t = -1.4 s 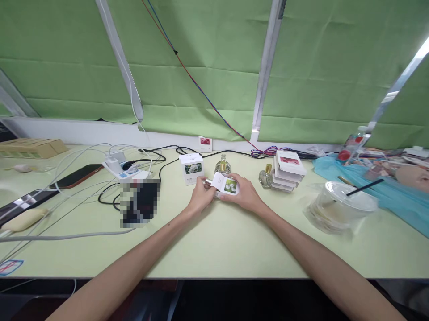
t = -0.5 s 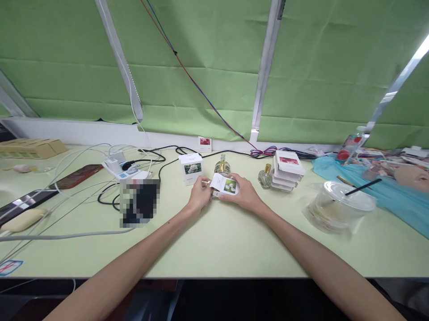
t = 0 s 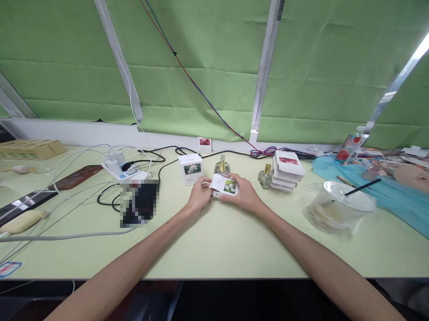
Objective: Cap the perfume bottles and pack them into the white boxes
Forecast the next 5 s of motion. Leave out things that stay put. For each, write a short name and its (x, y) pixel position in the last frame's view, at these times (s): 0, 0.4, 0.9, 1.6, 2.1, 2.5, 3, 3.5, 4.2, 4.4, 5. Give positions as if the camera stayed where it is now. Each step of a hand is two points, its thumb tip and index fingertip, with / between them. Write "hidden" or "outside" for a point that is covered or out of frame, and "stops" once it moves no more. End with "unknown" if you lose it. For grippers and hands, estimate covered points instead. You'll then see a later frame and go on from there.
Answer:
left hand: (212, 192)/(212, 183) (213, 191)/(214, 183) (212, 193)/(218, 185) (216, 191)/(220, 180) (220, 190)/(222, 179) (221, 190)/(221, 178) (222, 187)/(222, 177) (219, 180)/(220, 178) (225, 185)/(225, 180) (226, 186)/(226, 180) (227, 186)/(225, 169)
right hand: (220, 198)/(226, 177) (220, 198)/(226, 176) (221, 198)/(226, 176) (220, 197)/(226, 176) (220, 197)/(226, 175) (220, 198)/(224, 176) (220, 197)/(225, 174) (221, 193)/(230, 167) (222, 191)/(232, 164) (224, 189)/(232, 164) (226, 186)/(233, 162)

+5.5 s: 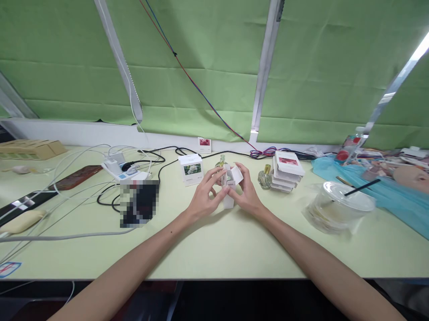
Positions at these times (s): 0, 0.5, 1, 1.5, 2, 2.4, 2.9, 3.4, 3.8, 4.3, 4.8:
left hand: (226, 187)/(229, 171) (228, 188)/(232, 175) (229, 188)/(232, 176) (229, 188)/(231, 176) (230, 188)/(233, 177) (230, 188)/(233, 179) stops

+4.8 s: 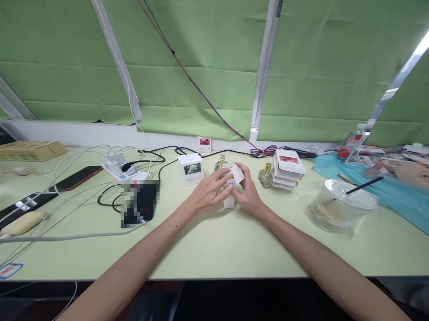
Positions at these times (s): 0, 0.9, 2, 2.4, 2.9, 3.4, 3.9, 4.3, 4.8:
left hand: (232, 187)/(235, 180) (230, 188)/(236, 179) (230, 189)/(238, 176) (231, 189)/(237, 172) (230, 189)/(235, 180) (227, 184)/(227, 174) (227, 181)/(223, 168) (229, 180)/(226, 168) (230, 181)/(226, 171)

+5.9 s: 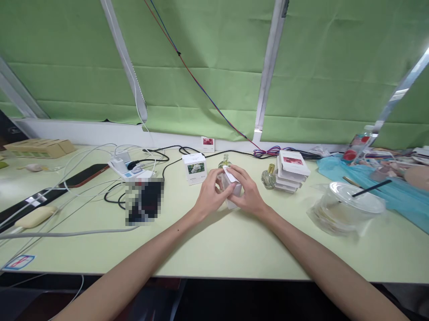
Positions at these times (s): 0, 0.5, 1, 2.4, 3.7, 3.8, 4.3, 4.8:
left hand: (233, 183)/(229, 172) (233, 183)/(225, 173) (223, 170)/(223, 174) (225, 171)/(220, 174) (221, 171)/(219, 172) (221, 171)/(220, 169) (221, 173)/(225, 170) (221, 173)/(225, 170)
right hand: (227, 191)/(225, 169) (232, 186)/(228, 170) (231, 184)/(228, 172) (239, 177)/(229, 173) stops

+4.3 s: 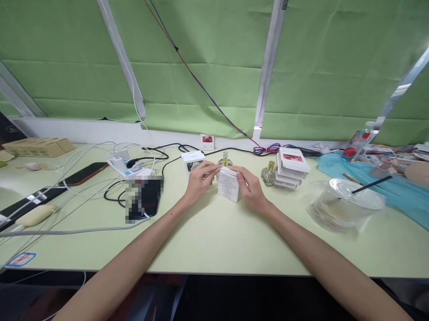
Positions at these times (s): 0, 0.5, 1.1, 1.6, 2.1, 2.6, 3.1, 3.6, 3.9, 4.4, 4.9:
left hand: (220, 170)/(224, 168) (220, 170)/(225, 168) (220, 171)/(224, 169) (224, 176)/(224, 170) (224, 177)/(224, 171) stops
right hand: (238, 174)/(228, 171) (238, 174)/(228, 171) (238, 174)/(227, 171) (238, 175)/(227, 171) (237, 175)/(227, 171) (231, 181)/(227, 171) stops

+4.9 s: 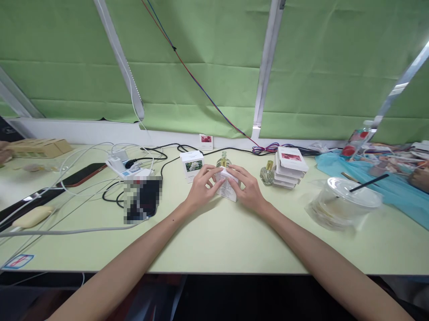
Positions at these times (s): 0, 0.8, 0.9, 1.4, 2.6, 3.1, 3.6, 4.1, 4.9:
white perfume box with green flower picture: (227, 185) (227, 184) (227, 184) (226, 186) (211, 177) (202, 173) stops
left hand: (223, 180)/(225, 170) (225, 179)/(224, 172) (224, 178)/(224, 172) (217, 171)/(223, 168) (211, 174)/(215, 166) (200, 172)/(208, 162) (204, 176)/(207, 162) stops
right hand: (231, 179)/(224, 169) (231, 178)/(223, 170) (231, 178)/(223, 170) (225, 187)/(222, 172) (225, 193)/(220, 174) (224, 193)/(218, 175) (224, 193)/(218, 177) stops

